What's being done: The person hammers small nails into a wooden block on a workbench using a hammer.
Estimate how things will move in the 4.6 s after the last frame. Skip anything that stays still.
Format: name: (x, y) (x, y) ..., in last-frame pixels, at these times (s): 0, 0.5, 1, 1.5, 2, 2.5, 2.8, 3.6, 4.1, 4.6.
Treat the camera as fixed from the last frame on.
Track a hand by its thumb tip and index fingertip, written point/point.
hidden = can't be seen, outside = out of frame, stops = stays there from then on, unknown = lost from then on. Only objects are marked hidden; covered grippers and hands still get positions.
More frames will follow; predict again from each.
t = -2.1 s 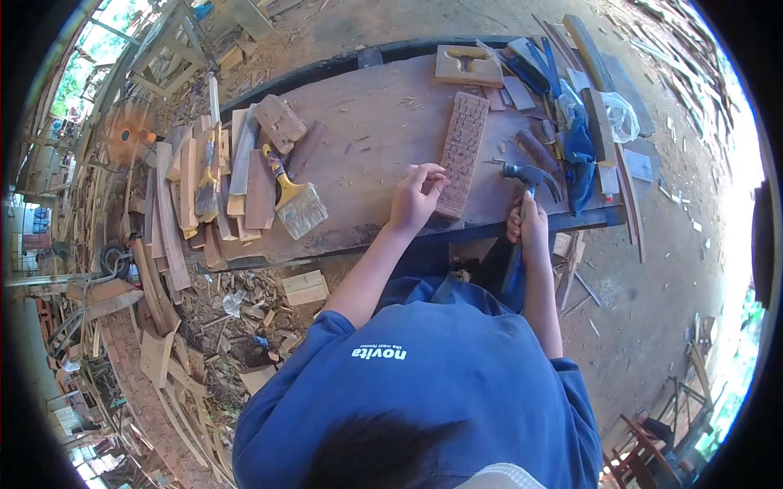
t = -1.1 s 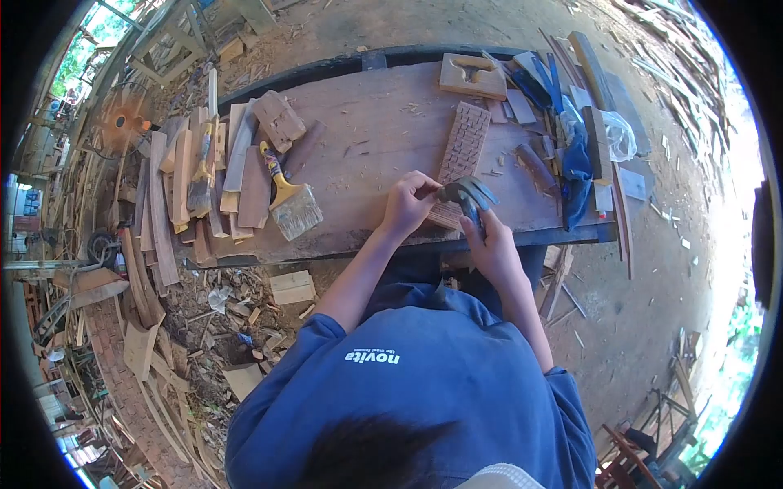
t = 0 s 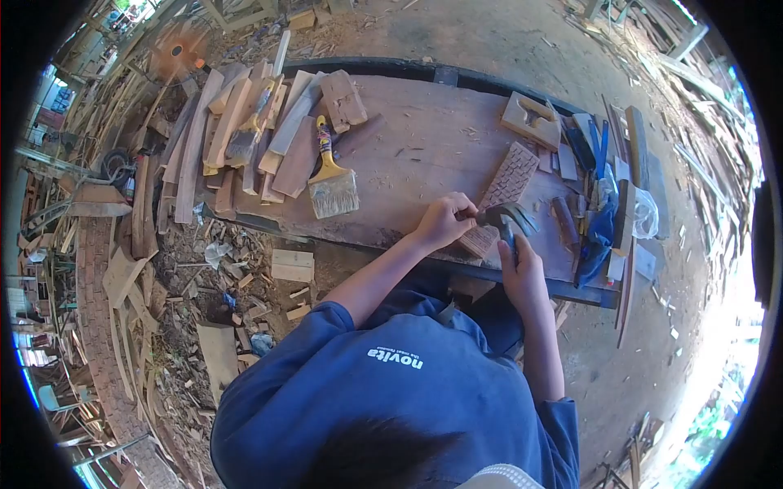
claw hammer: (507, 230) (513, 227) (517, 223) (504, 236) (510, 230) (530, 261) (535, 281) stops
small nail: hidden hidden hidden hidden hidden hidden (420, 158) (489, 217) (492, 224) (490, 226)
left hand: (476, 221)/(474, 215) (477, 221)/(475, 216) (477, 221)/(474, 217) (478, 222)/(476, 214) (477, 222)/(474, 213) (464, 204)/(460, 198) (420, 161)/(417, 157) (486, 217)/(484, 215) (488, 226)/(487, 222) (485, 227)/(486, 225)
right hand: (504, 244)/(511, 237) (506, 244)/(514, 235) (510, 238)/(519, 230) (500, 248)/(509, 240) (501, 245)/(509, 238) (518, 272)/(518, 277) (528, 288)/(521, 296) stops

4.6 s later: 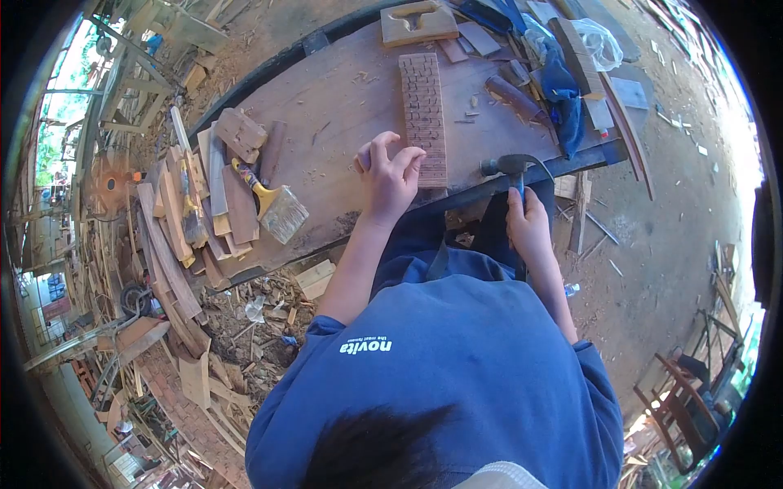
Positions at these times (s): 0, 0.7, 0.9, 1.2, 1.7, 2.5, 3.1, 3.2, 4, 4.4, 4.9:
claw hammer: (516, 180) (517, 179) (517, 180) (516, 178) (513, 178) (449, 154) (486, 177) (488, 179) (487, 187) stops
small nail: (425, 154) (421, 155) (423, 155) (424, 152) (424, 152) (425, 159) (431, 164) (430, 160) (419, 176) stops
left hand: (420, 158)/(419, 156) (416, 162)/(416, 157) (412, 162)/(418, 158) (412, 158)/(421, 157) (420, 153)/(418, 153) (420, 165)/(416, 158) (427, 171)/(422, 164) (425, 167)/(421, 161) (414, 182)/(412, 173) stops
right hand: (511, 190)/(510, 197) (511, 188)/(511, 202) (512, 188)/(511, 203) (512, 188)/(511, 202) (508, 188)/(509, 192) (445, 171)/(458, 165) (480, 195)/(488, 195) (484, 196)/(489, 196) (481, 202)/(492, 200) stops

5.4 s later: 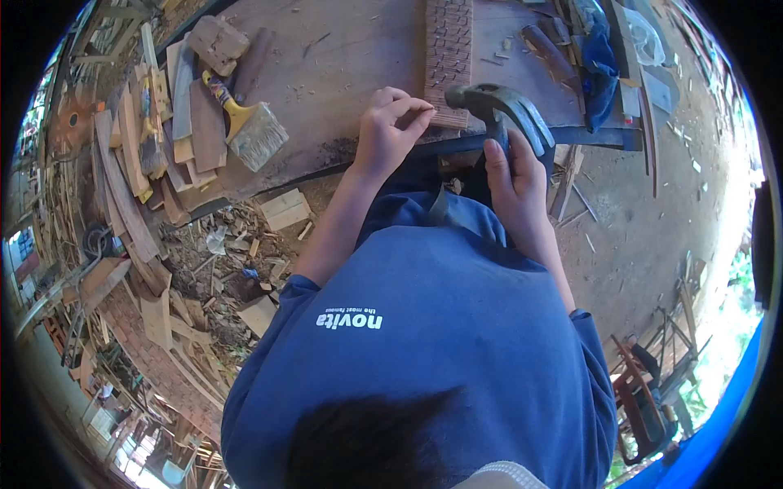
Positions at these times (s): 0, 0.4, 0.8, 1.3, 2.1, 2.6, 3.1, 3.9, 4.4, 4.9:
claw hammer: (495, 122) (476, 109) (474, 112) (484, 112) (491, 119) (490, 119) (491, 122) (506, 115) (496, 114) (541, 132)
left hand: (428, 113)/(424, 107) (424, 115)/(421, 106) (424, 116)/(422, 108) (429, 125)/(431, 106) (443, 121)/(440, 109) (445, 122)/(440, 111) (442, 119)/(438, 111) (441, 116)/(440, 109) (443, 114)/(441, 106) (464, 100)/(488, 64)
right hand: (487, 143)/(488, 133) (463, 131)/(472, 122) (463, 135)/(472, 129) (477, 136)/(488, 130) (484, 141)/(491, 137) (481, 144)/(488, 141) (481, 146)/(488, 137) (486, 139)/(490, 134) (486, 141)/(495, 132) (530, 150)/(529, 154)

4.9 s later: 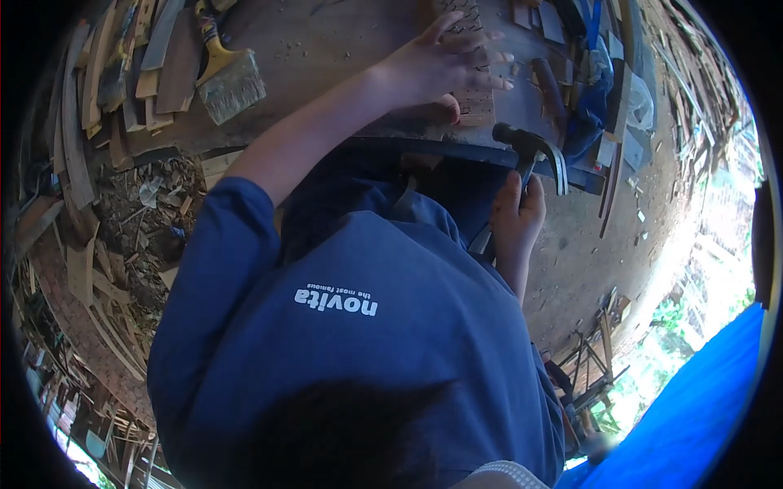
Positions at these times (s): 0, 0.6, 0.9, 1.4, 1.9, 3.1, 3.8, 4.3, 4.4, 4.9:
claw hammer: (526, 160) (553, 142) (551, 140) (571, 154) (528, 170) (484, 159) (485, 159) (486, 158) (483, 159) (440, 124)
nail-studded wooden block: (465, 46) (480, 65) (480, 69) (467, 56) (411, 62) stops
small nail: hidden hidden hidden hidden outside (409, 99) (414, 101) (409, 104) (409, 105) (395, 102)
left hand: (461, 109)/(500, 84) (505, 119)/(518, 82) (504, 126)/(517, 84) (496, 121)/(512, 82) (337, 9)/outside (405, 105)/(404, 93) (407, 100)/(428, 80) (402, 103)/(420, 83) (401, 102)/(421, 83) (400, 105)/(410, 71)
right hand: (512, 174)/(508, 177) (537, 155)/(539, 159) (537, 153)/(541, 157) (557, 165)/(552, 169) (517, 175)/(513, 188) (474, 170)/(462, 177) (477, 167)/(466, 182) (478, 169)/(466, 183) (472, 171)/(463, 181) (425, 147)/(440, 135)

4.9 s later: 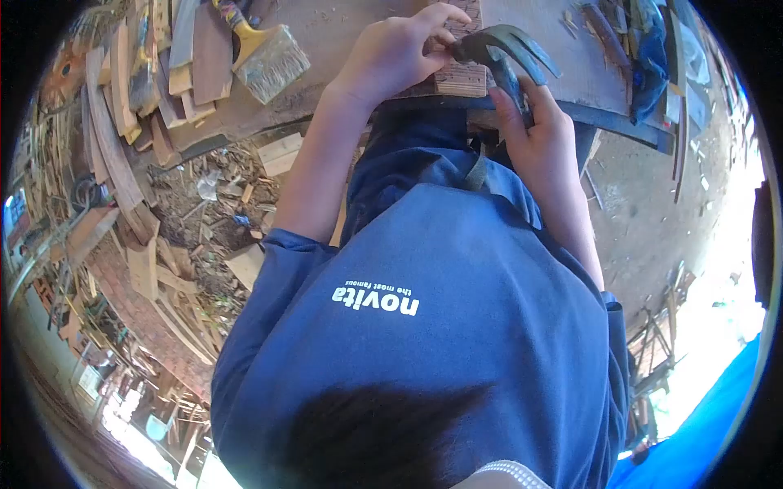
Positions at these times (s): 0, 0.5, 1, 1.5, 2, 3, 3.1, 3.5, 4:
claw hammer: (505, 71) (515, 65) (545, 68) (528, 60) (509, 50) (503, 52) (492, 56) (509, 48) (567, 66)
small nail: (451, 51) (451, 50) (452, 51) (456, 54) (451, 52) (442, 52) (438, 51) (443, 54) (461, 38)
left hand: (457, 54)/(460, 17) (444, 50)/(456, 17) (453, 61)/(454, 36) (451, 63)/(447, 44) (443, 61)/(441, 49) (432, 61)/(435, 51) (434, 60)/(435, 49) (436, 60)/(436, 51) (449, 41)/(451, 31)
right hand: (494, 97)/(507, 84) (500, 90)/(511, 82) (534, 87)/(539, 100) (518, 84)/(527, 85) (502, 80)/(517, 74) (493, 75)/(504, 67) (487, 86)/(501, 77) (497, 76)/(509, 72) (555, 84)/(558, 103)

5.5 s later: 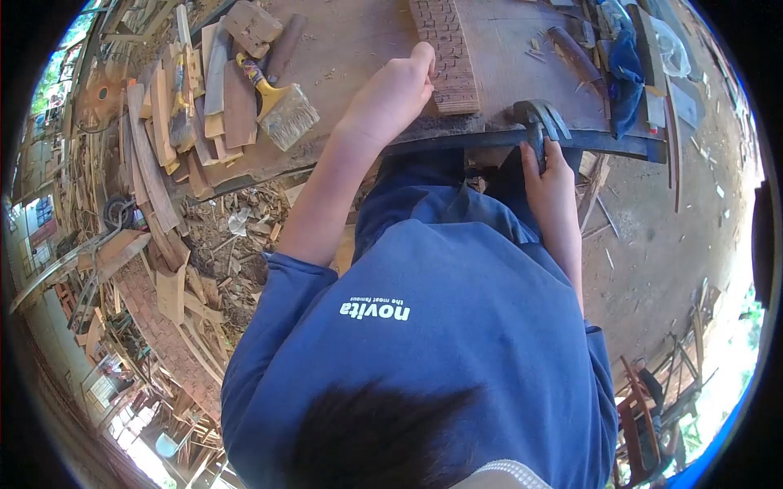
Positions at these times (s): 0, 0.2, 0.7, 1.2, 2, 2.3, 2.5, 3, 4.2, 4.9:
claw hammer: (536, 131) (536, 131) (518, 121) (477, 92) (466, 97) (467, 98) (472, 94) (477, 95) (561, 77) (561, 78)
left hand: (432, 84)/(422, 71) (438, 85)/(433, 73) (439, 87)/(421, 74) (436, 91)/(416, 76) (436, 93)/(413, 77) (439, 93)/(416, 78) (438, 92)/(418, 79) (441, 91)/(418, 79) outside outside
right hand: (526, 143)/(538, 151) (526, 142)/(537, 150) (509, 135)/(517, 136) (468, 112)/(482, 104) (456, 119)/(470, 105) (465, 120)/(477, 108) (460, 117)/(472, 102) (473, 115)/(485, 102) (554, 82)/(544, 97) (553, 82)/(545, 97)

